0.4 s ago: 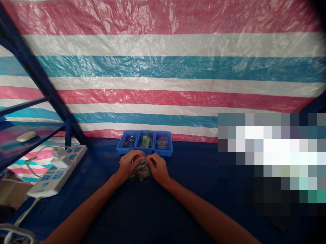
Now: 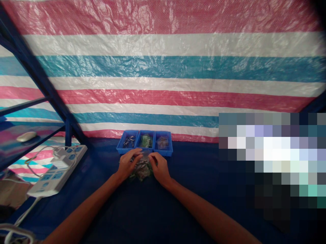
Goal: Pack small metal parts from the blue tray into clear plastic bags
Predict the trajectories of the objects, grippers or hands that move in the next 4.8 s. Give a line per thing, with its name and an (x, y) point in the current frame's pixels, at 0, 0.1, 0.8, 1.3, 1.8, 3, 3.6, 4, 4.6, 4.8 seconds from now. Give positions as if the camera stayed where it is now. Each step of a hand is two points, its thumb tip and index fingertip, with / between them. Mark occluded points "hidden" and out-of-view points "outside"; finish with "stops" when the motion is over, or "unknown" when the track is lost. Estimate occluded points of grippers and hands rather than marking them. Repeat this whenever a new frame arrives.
left hand: (141, 156)/(141, 151) (141, 155)/(140, 151) (139, 158)/(145, 152) (140, 157)/(142, 155) (141, 157)/(142, 156) (142, 159)/(144, 154) (143, 161)/(145, 158) stops

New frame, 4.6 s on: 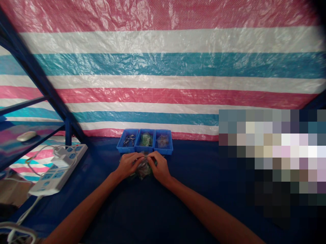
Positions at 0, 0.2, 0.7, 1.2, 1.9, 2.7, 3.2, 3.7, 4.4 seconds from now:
small clear plastic bag: (145, 158) (145, 158) (145, 157) (146, 158) (146, 157) (145, 155) (156, 140) (163, 140) (163, 140)
left hand: (143, 159)/(144, 157) (142, 160)/(144, 158) (141, 156)/(143, 154) (143, 154)/(143, 152) (144, 157)/(145, 158) (142, 155)/(143, 151) (140, 152)/(142, 151) (145, 165)/(149, 158) (140, 158)/(143, 153)
right hand: (150, 158)/(148, 160) (150, 158)/(148, 161) (152, 156)/(147, 152) (152, 157)/(148, 156) (150, 158)/(149, 155) (150, 158)/(148, 160) (159, 143)/(157, 144) (161, 142)/(161, 136) (152, 157)/(152, 156)

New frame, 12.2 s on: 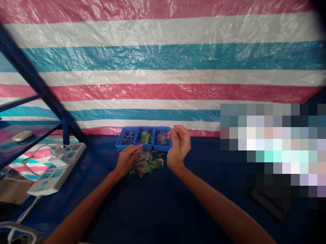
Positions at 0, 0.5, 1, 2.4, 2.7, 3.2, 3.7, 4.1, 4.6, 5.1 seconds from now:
left hand: (139, 151)/(143, 146) (138, 150)/(139, 147) (138, 151)/(139, 144) (141, 155)/(141, 155) (142, 155)/(142, 154) (138, 152)/(139, 152) (141, 154)/(145, 149) (139, 153)/(142, 148) (139, 153)/(142, 148) (140, 153)/(141, 153)
right hand: (179, 134)/(178, 128) (151, 152)/(146, 150) (145, 158)/(142, 157) (149, 155)/(146, 156) (150, 154)/(147, 156) (152, 153)/(146, 152) (153, 153)/(147, 154) (152, 154)/(147, 153) (146, 158)/(144, 158) (152, 153)/(150, 155)

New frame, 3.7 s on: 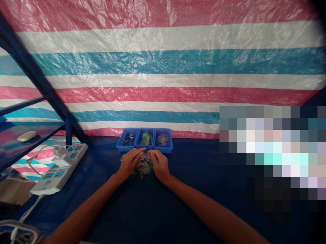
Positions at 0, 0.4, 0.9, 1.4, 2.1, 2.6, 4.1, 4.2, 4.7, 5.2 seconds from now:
left hand: (141, 154)/(145, 150) (140, 153)/(142, 149) (139, 153)/(143, 149) (141, 154)/(142, 154) (140, 153)/(141, 156) (141, 155)/(142, 157) (141, 155)/(139, 162) (141, 155)/(139, 162) (142, 156)/(144, 156) (141, 155)/(141, 158)
right hand: (153, 154)/(147, 155) (152, 154)/(147, 154) (146, 158)/(144, 158) (152, 154)/(150, 156) (152, 154)/(149, 159) (151, 154)/(149, 151) (147, 158)/(145, 158) stops

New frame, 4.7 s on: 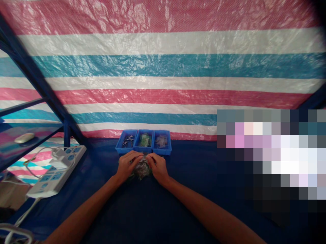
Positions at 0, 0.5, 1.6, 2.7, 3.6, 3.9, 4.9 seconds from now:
left hand: (141, 158)/(143, 157) (140, 157)/(140, 160) (138, 156)/(143, 153) (138, 156)/(142, 149) (139, 157)/(139, 157) (128, 145)/(127, 143) (130, 147)/(130, 144)
right hand: (149, 157)/(146, 162) (148, 158)/(146, 159) (152, 155)/(147, 155) (147, 159)/(145, 160) (151, 157)/(147, 156) stops

